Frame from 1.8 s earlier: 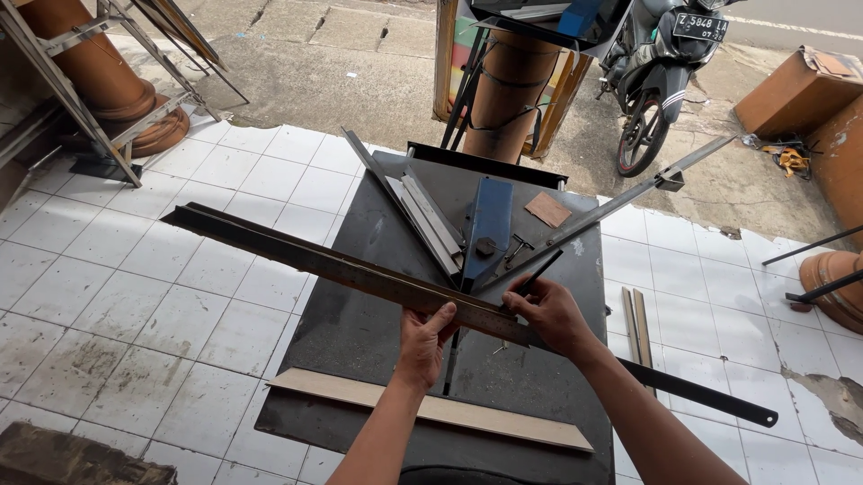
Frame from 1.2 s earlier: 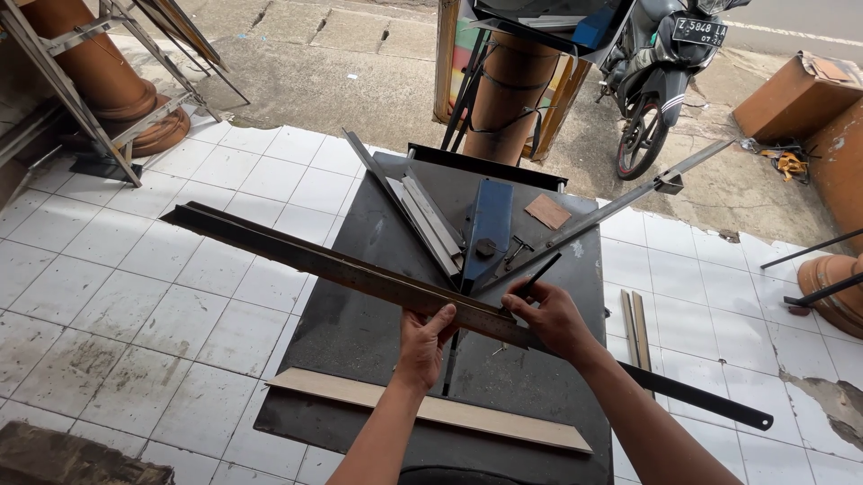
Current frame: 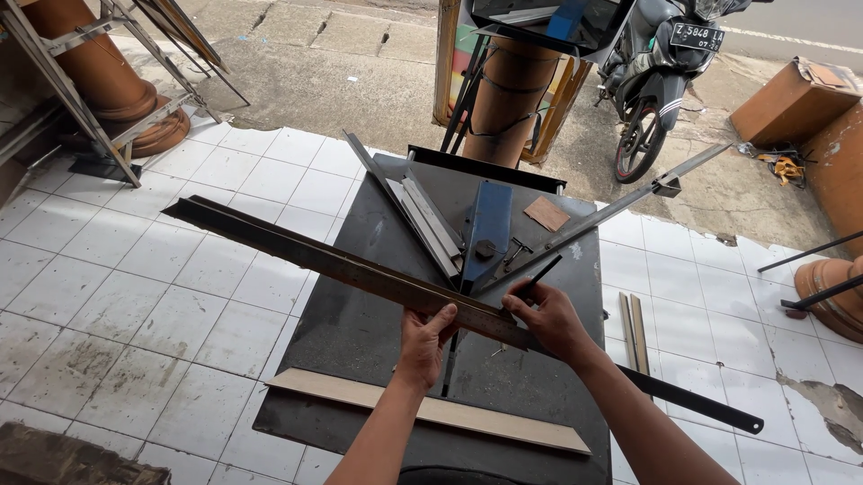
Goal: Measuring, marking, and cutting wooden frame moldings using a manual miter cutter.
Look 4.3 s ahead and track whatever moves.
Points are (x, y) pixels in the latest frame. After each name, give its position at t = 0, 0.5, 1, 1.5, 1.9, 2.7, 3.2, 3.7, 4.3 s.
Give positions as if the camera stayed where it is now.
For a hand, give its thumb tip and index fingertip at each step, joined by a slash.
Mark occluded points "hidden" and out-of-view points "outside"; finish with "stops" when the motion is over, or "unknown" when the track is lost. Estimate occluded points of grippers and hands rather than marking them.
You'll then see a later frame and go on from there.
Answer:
wooden frame molding with gold face and pale back: (348, 268) (349, 267) (349, 267) (347, 265) (347, 265) (346, 270) (363, 348) (365, 358) (363, 362)
long steel ruler: (467, 315) (467, 314) (468, 315) (467, 313) (467, 312) (469, 318) (486, 369) (452, 395) (452, 450)
black pen: (538, 276) (539, 276) (540, 276) (540, 275) (540, 274) (544, 282) (503, 348) (521, 414) (520, 464)
left hand: (456, 307)/(435, 292) (456, 305)/(433, 289) (455, 306)/(433, 287) (455, 303)/(431, 284) (454, 303)/(432, 284) (454, 307)/(432, 293) (444, 353)/(415, 360) (438, 394)/(405, 408) (408, 446)/(423, 430)
right hand: (503, 292)/(503, 296) (505, 292)/(506, 296) (506, 291)/(506, 295) (506, 288)/(506, 295) (507, 287)/(506, 293) (514, 288)/(508, 289) (505, 357)/(508, 359) (501, 400)/(502, 413) (492, 441)/(496, 442)

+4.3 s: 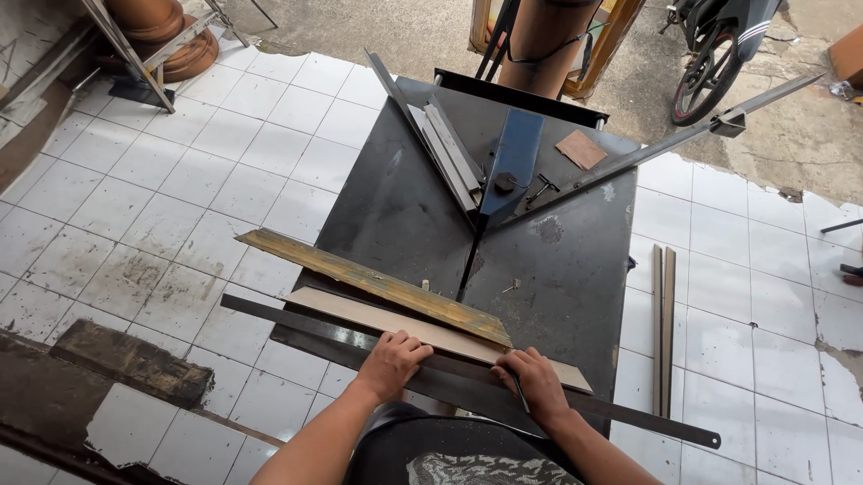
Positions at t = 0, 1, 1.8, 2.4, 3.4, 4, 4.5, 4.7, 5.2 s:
wooden frame molding with gold face and pale back: (375, 286) (371, 284) (581, 94) (571, 214) (562, 214) (564, 194) stops
long steel ruler: (456, 373) (440, 366) (652, 397) stops
left hand: (414, 366)/(429, 353) (427, 317)/(438, 293) (486, 200)/(505, 176) (413, 235)/(420, 216) (416, 229)/(419, 206) stops
right hand: (494, 368)/(498, 369) (509, 382)/(523, 374) (525, 230)/(528, 221) (521, 250)/(545, 262) (501, 248)/(546, 259) (538, 204)/(566, 205) (525, 226)/(552, 213) (522, 231)/(548, 214) (518, 232)/(546, 218)

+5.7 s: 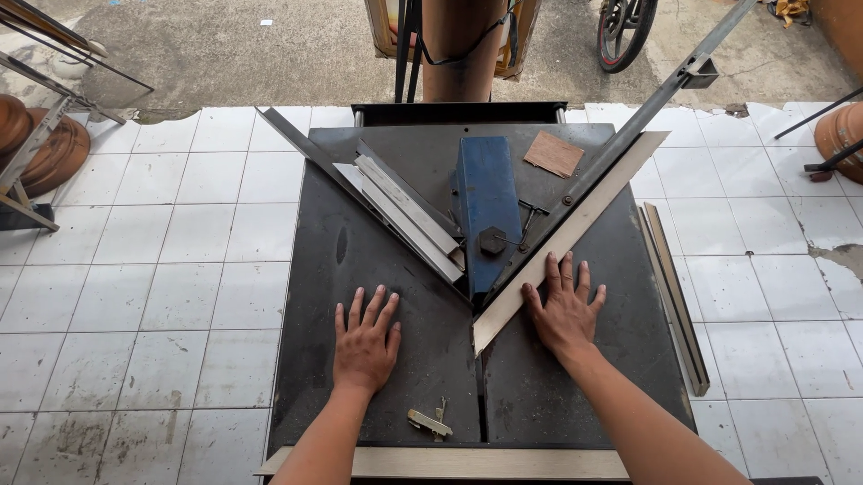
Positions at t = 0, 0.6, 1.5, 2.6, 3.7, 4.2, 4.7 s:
wooden frame molding with gold face and pale back: (569, 234) (560, 192) (571, 235) (571, 232) (567, 218) (571, 240) (577, 254)
small gold molding offcut: (429, 423) (429, 423) (445, 430) (356, 296) stops
black sliding miter cutter table: (475, 288) (473, 236) (475, 285) (475, 285) (473, 267) (475, 286) (475, 286)
left hand: (397, 324)/(397, 296) (395, 269)/(399, 247) (456, 368)/(466, 363) (398, 321)/(397, 300) (387, 304)/(401, 286) (390, 322)/(401, 302) (394, 321)/(400, 303)
right hand: (526, 284)/(549, 255) (519, 231)/(545, 207) (523, 284)/(548, 256) (524, 283)/(551, 257) (522, 266)/(546, 242) (527, 290)/(536, 270) (538, 283)/(562, 270)

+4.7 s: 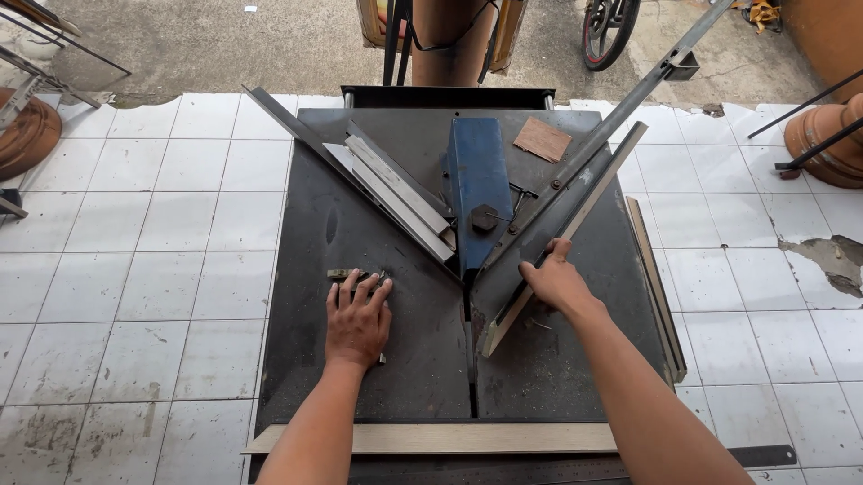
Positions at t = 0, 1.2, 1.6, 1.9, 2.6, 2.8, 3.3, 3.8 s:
wooden frame molding with gold face and pale back: (565, 237) (560, 217) stops
right hand: (526, 265)/(549, 253) (526, 252)/(543, 229) (515, 263)/(539, 234) stops

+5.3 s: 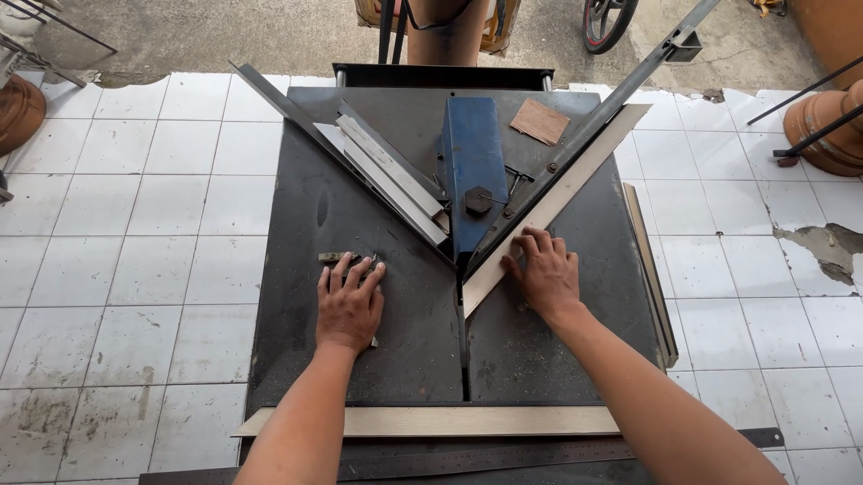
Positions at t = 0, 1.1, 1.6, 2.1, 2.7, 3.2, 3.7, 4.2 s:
right hand: (507, 257)/(518, 242) (524, 265)/(533, 263) (509, 245)/(521, 223) (508, 257)/(528, 233) (505, 260)/(531, 230) stops

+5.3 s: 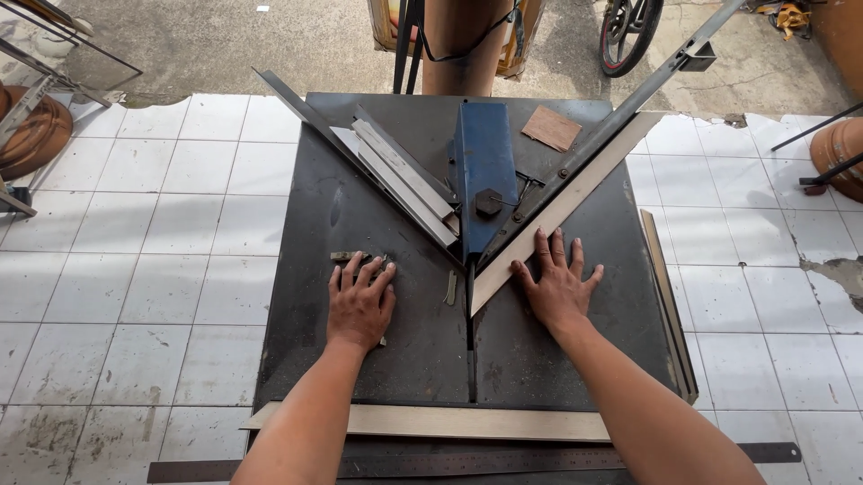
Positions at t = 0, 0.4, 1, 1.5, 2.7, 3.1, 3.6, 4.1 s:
wooden frame molding with gold face and pale back: (565, 209) (569, 243) (572, 256) (578, 263) (567, 245) (567, 244) (566, 232) (562, 199)
black sliding miter cutter table: (469, 251) (471, 291) (471, 291) (471, 291) (471, 291) (471, 291) (470, 279) (472, 239)
left hand: (388, 286)/(393, 270) (385, 325)/(391, 306) (389, 326)/(391, 307) (389, 326)/(391, 307) (389, 326)/(391, 307) (389, 326)/(391, 307) (390, 312)/(392, 294) (390, 275)/(394, 258)
right hand: (515, 262)/(539, 231) (518, 301)/(542, 269) (504, 300)/(540, 281) (543, 309)/(569, 299) (517, 304)/(541, 272) (518, 303)/(542, 272) (515, 290)/(540, 260) (513, 254)/(537, 227)

